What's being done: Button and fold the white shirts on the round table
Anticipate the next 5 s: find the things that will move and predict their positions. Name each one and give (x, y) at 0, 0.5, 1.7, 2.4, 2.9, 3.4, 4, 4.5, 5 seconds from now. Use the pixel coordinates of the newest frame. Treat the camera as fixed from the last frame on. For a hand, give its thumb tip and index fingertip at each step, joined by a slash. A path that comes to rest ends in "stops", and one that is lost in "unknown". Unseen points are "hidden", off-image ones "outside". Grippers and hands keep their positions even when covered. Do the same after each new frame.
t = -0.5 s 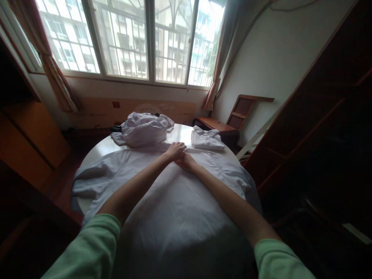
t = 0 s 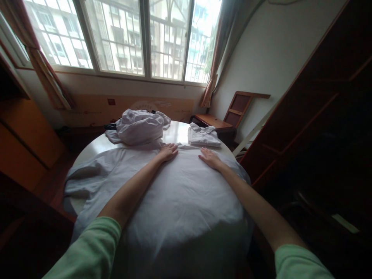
left hand: (178, 151)/(177, 147) (177, 152)/(178, 146) (178, 153)/(180, 149) (177, 153)/(179, 149) (177, 153)/(179, 149) (168, 155)/(166, 148) (133, 157)/(133, 150) (115, 156)/(116, 152) (84, 200)/(94, 188)
right hand: (199, 156)/(199, 150) (224, 157)/(225, 159) (245, 145)/(242, 146) (192, 161)/(191, 155) (197, 154)/(200, 151) (186, 155)/(188, 149) stops

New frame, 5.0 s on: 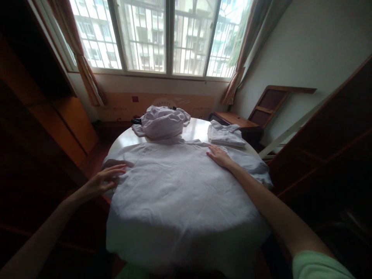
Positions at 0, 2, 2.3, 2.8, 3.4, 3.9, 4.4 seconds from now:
left hand: (119, 181)/(126, 173) (132, 170)/(140, 156) (130, 168)/(134, 163) (128, 173)/(131, 171) (127, 172)/(129, 170) (126, 173)/(128, 172) (126, 165)/(132, 162)
right hand: (206, 153)/(208, 147) (232, 158)/(228, 165) (246, 192)/(249, 190) (254, 199)/(258, 196) (264, 193)/(265, 190) (257, 199)/(265, 205) (263, 195)/(255, 200)

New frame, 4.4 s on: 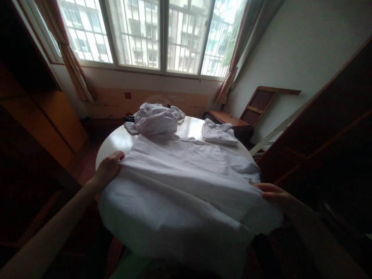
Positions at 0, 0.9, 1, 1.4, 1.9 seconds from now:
left hand: (118, 164)/(124, 161) (121, 169)/(125, 165) (121, 171)/(125, 165) (115, 170)/(116, 173) (115, 170)/(120, 167)
right hand: (253, 191)/(245, 196) (157, 146)/(162, 147) (151, 141)/(155, 143) (141, 141)/(140, 141) (144, 144)/(148, 141)

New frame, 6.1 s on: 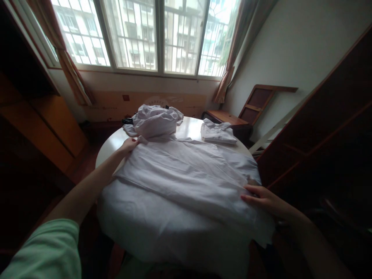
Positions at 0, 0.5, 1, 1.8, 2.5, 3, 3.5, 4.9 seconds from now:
left hand: (141, 140)/(138, 143) (141, 138)/(145, 138) (141, 134)/(142, 137) unknown
right hand: (240, 197)/(242, 201) (240, 195)/(245, 201) (245, 198)/(250, 207) (244, 197)/(247, 205) (242, 197)/(244, 202) (237, 197)/(242, 200) (238, 196)/(245, 202) (209, 148)/(213, 147)

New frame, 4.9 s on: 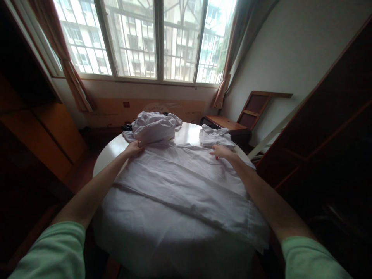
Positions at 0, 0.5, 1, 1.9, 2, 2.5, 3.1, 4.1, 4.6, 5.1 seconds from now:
white long-sleeved shirt: (178, 193) (177, 186) (179, 176) (179, 179) stops
left hand: (142, 149)/(142, 147) (139, 133)/(137, 131) (145, 121)/(144, 119) (146, 136)/(145, 137) (146, 136)/(145, 137) (146, 136)/(146, 137) (146, 136)/(146, 137) (145, 139)/(147, 142) (141, 160)/(142, 144) (135, 158)/(136, 157)
right hand: (208, 154)/(212, 153) (215, 138)/(215, 136) (198, 133)/(204, 128) (195, 144)/(193, 144) (195, 144)/(193, 145) (195, 144)/(193, 145) (195, 144)/(193, 145) (192, 150)/(193, 149) (194, 152)/(193, 149) (204, 153)/(209, 156)

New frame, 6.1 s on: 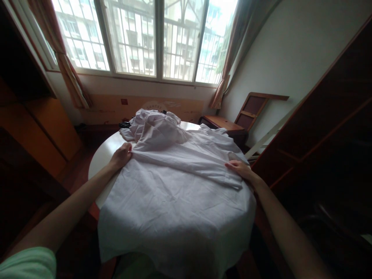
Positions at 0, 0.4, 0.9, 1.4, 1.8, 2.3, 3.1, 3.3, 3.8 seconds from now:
left hand: (129, 153)/(131, 152) (129, 153)/(130, 152) (129, 153)/(131, 151) (129, 153)/(130, 153) (130, 154)/(138, 147) (131, 155)/(140, 149) unknown
right hand: (224, 164)/(228, 171) (228, 167)/(229, 171) (231, 167)/(231, 170) (235, 166)/(236, 170) (234, 173)/(236, 171) (233, 178)/(233, 176) (226, 171)/(230, 168) (212, 165)/(215, 166) (212, 165)/(216, 170)

